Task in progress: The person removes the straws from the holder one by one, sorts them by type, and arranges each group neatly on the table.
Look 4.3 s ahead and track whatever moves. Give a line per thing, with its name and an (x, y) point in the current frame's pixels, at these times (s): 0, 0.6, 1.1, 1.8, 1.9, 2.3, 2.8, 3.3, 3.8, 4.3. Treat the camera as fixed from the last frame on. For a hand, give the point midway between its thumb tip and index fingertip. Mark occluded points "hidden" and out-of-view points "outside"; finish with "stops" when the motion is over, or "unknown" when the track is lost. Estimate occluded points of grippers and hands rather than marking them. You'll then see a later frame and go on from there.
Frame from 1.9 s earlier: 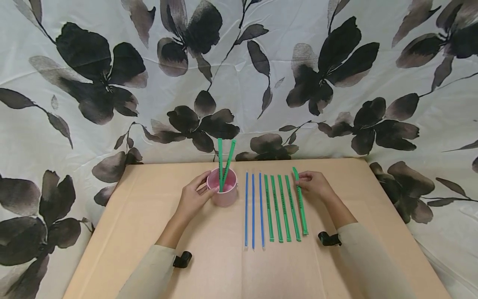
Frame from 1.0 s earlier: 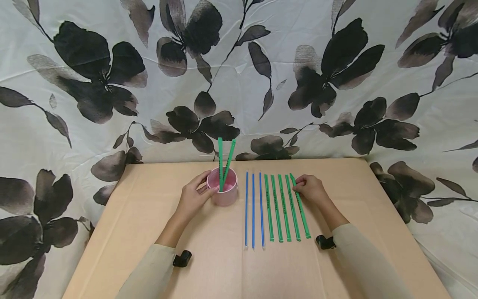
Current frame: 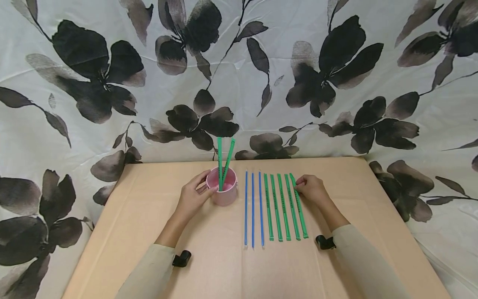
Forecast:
green wrapped straw: (299, 205) (301, 177) stops
green wrapped straw: (227, 164) (227, 164) (227, 164) (227, 164) (228, 160) (230, 159) (238, 148) (252, 140) (278, 131) (295, 150)
left hand: (212, 180) (212, 180) (215, 179) (215, 175) (215, 175) (215, 176) (216, 173) (214, 176) (216, 172) (215, 168)
right hand: (295, 187) (296, 183) (263, 162) (229, 150) (228, 151) (228, 151) (235, 136) (253, 124) (278, 118) (293, 136)

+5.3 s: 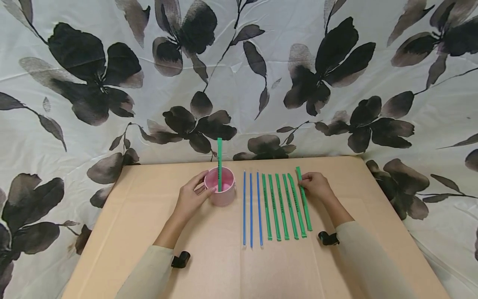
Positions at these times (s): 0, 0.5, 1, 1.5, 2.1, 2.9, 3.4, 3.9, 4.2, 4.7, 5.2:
green wrapped straw: (304, 199) (305, 201) (301, 212) stops
green wrapped straw: (220, 164) (220, 164) (220, 164) (220, 164) (220, 164) (220, 167) (220, 169) (231, 161) (238, 150) (262, 133) (292, 144)
right hand: (299, 181) (299, 184) (303, 185) (289, 173) (248, 161) (217, 156) (213, 161) (225, 145) (235, 132) (262, 114) (294, 124)

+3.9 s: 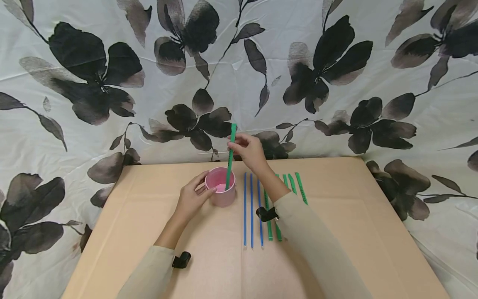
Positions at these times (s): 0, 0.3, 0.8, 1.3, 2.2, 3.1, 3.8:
green wrapped straw: (231, 157) (238, 145) (262, 127) (293, 139) (316, 182) (315, 200) (315, 202)
right hand: (226, 140) (236, 127) (262, 109) (293, 120) (311, 161) (308, 180) (310, 182)

